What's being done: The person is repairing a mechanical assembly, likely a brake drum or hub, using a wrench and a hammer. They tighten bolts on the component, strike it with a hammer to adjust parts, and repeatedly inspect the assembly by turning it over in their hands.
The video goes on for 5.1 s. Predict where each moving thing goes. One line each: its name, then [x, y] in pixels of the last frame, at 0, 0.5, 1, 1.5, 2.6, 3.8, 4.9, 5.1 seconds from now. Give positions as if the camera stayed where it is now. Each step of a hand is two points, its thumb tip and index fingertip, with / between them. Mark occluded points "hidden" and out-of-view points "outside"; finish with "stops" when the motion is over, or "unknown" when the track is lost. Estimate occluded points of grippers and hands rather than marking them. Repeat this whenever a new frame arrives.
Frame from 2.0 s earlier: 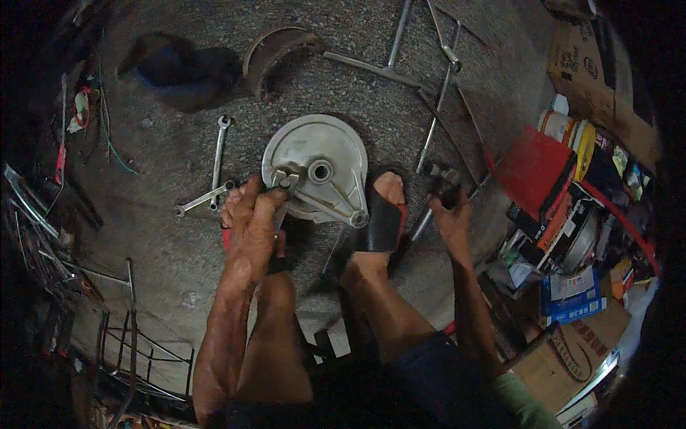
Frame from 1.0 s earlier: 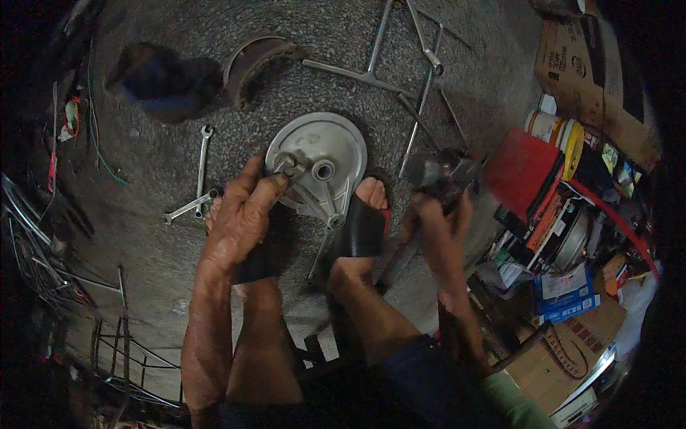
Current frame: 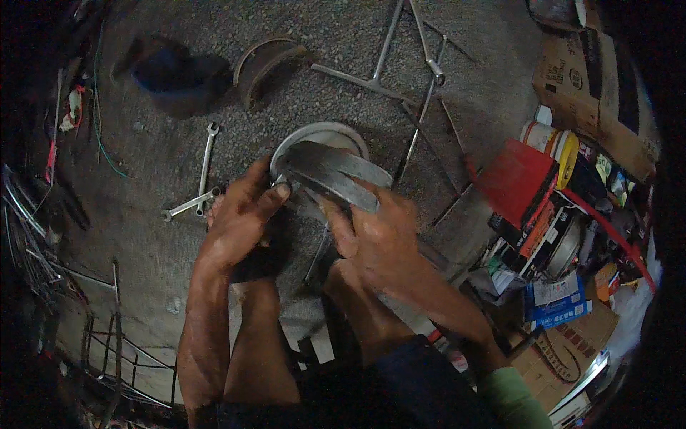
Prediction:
round silver brake backing plate: [320, 161] [320, 170] [321, 173] [328, 164] [331, 163] [330, 155] [335, 154] [328, 163]
steel claw hammer: [354, 198] [363, 234] [354, 232] [426, 180] [416, 186] [399, 184] [425, 211] [426, 214]
silver brake lever arm: [279, 184] [279, 185] [279, 187] [291, 163] [293, 167] hidden [297, 146] [290, 161]
left hand: [288, 188]/[278, 162] [287, 192]/[273, 159] [285, 198]/[272, 160] [297, 169]/[281, 155] [297, 167]/[289, 149] [298, 165]/[283, 141] [315, 146]/[289, 138] [303, 158]/[281, 139]
right hand: [337, 218]/[335, 188] [348, 247]/[354, 193] [337, 249]/[341, 189] [379, 178]/[390, 159] [353, 211]/[365, 170] [345, 189]/[351, 171] [414, 204]/[423, 204] [405, 189]/[414, 189]

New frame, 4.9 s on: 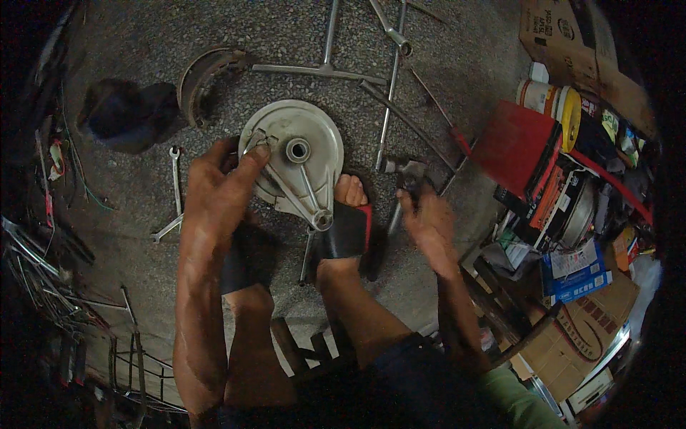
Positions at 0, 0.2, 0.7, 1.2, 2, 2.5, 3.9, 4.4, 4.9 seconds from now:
round silver brake backing plate: [293, 153] [289, 163] [286, 191] [289, 225] [289, 204] [315, 235] [317, 249] [311, 228] [297, 192]
steel claw hammer: [403, 198] [389, 208] stops
silver brake lever arm: [251, 153] [248, 169] [247, 215] [261, 262] [257, 242] [260, 250] [259, 247] [260, 218] [251, 185]
left hand: [263, 151]/[246, 144] [256, 166]/[240, 147] [259, 220]/[241, 170] [263, 268]/[243, 217] [259, 259]/[238, 236] [265, 262]/[257, 246] [256, 256]/[250, 237] [253, 228]/[246, 216] [249, 193]/[244, 182]
right hand: [401, 188]/[414, 186] [383, 175]/[397, 172] [291, 206]/[298, 166] [304, 239]/[272, 180] [301, 227]/[274, 174] [311, 243]/[292, 201] [305, 241]/[309, 231] [301, 215]/[312, 193] [289, 180]/[288, 164]

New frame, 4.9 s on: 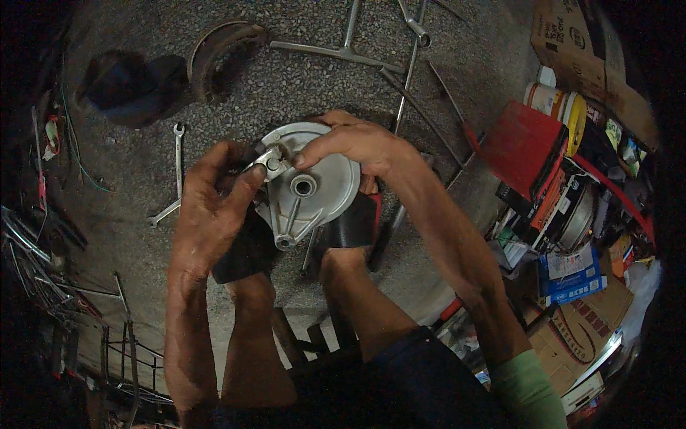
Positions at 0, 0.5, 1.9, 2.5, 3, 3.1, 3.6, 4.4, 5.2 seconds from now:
round silver brake backing plate: [308, 177] [303, 177] [297, 176] [294, 176] [295, 177] [294, 177] [296, 176] stops
steel claw hammer: [403, 206] [403, 206] [403, 206] [403, 206] [403, 206] [403, 206] [405, 195] [448, 200] [338, 225]
silver brake lever arm: [260, 166] [257, 166] [254, 164] [241, 176] stops
left hand: [259, 174]/[253, 164] [257, 169]/[252, 161] [250, 166]/[245, 156] [150, 154]/[174, 153] [248, 179]/[242, 164] [246, 179]/[240, 168] [239, 175]/[231, 160] [241, 170]/[240, 168] [245, 178]/[244, 172]
right hand: [300, 164]/[298, 148] [296, 164]/[293, 151] [282, 151]/[289, 129] [281, 151]/[293, 126] [280, 153]/[291, 131] [279, 153]/[290, 130] [403, 179]/[414, 182] [417, 225]/[422, 219] [341, 252]/[357, 204]

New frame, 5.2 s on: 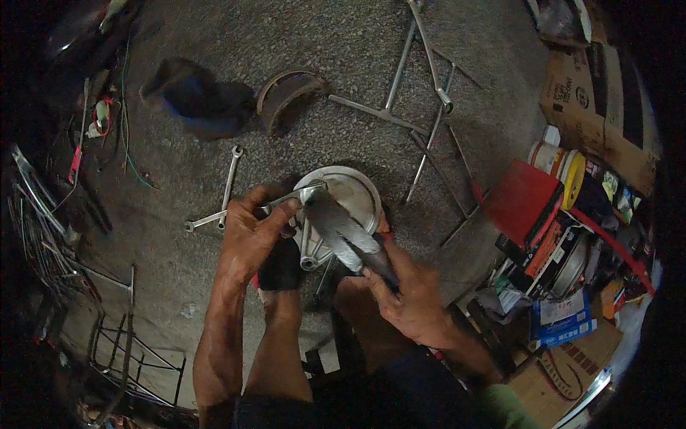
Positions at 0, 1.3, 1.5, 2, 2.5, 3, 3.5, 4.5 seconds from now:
round silver brake backing plate: [338, 211] [332, 214] [328, 222] [337, 214] [332, 217] [333, 212] stops
steel claw hammer: [370, 253] [389, 220] [386, 241] [360, 231] [377, 228] [417, 230] [416, 234] [359, 252]
left hand: [293, 205]/[289, 199] [292, 206]/[290, 196] [290, 202]/[290, 195] [282, 203]/[286, 197] [289, 203]/[286, 205] [312, 200]/[288, 190] [293, 201]/[279, 191] [275, 200]/[274, 201]
right hand: [365, 277]/[382, 240] [380, 249]/[395, 211] [377, 269]/[391, 221] [357, 257]/[372, 214] [376, 256]/[379, 221] [414, 248]/[410, 234] [412, 254]/[408, 237] [356, 280]/[370, 240]

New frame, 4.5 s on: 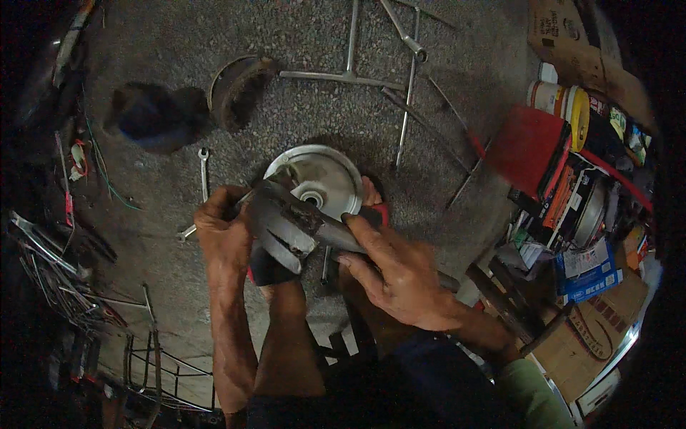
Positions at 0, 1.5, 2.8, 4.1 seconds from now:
round silver brake backing plate: [314, 191] [313, 190] [313, 191] [196, 188]
steel claw hammer: [337, 234] [340, 221] [415, 191] [418, 190]
silver brake lever arm: [252, 194] [247, 196] [270, 178] [191, 240]
left hand: [250, 192]/[249, 194] [261, 201]/[237, 188] [287, 181]/[260, 160] [165, 223]/[188, 200]
right hand: [347, 262]/[351, 217] [345, 248]/[354, 210] [394, 201]/[397, 197] [296, 208]/[297, 190]

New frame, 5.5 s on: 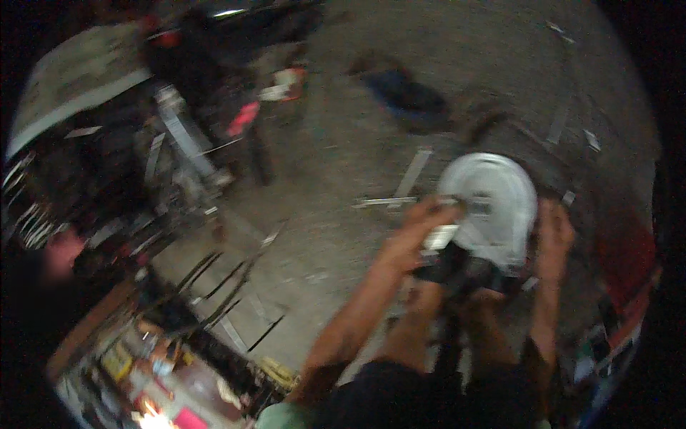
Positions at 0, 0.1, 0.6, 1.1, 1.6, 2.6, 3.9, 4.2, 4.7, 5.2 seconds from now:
round silver brake backing plate: [488, 206] [513, 199] [530, 204] [532, 194] [534, 197] [526, 203] [518, 206] [516, 207] [516, 211] [513, 202]
silver brake lever arm: [443, 231] [472, 227] hidden hidden hidden [497, 202] [483, 213] [483, 211] [481, 210] [476, 210]
left hand: [448, 211]/[445, 202] [494, 205]/[486, 192] [520, 207]/[509, 180] [519, 201]/[500, 166] [514, 203]/[502, 176] [511, 213]/[505, 189] [491, 217]/[485, 189] [495, 212]/[487, 181] [494, 212]/[483, 185] [490, 212]/[481, 187]
right hand: [545, 205]/[544, 205] [547, 202]/[544, 193] [555, 210]/[556, 209] [557, 202]/[555, 198] [557, 204]/[560, 199] [541, 214]/[540, 208] [532, 220]/[534, 219] [529, 223]/[533, 217] [534, 227]/[535, 222] [529, 215]/[531, 215]

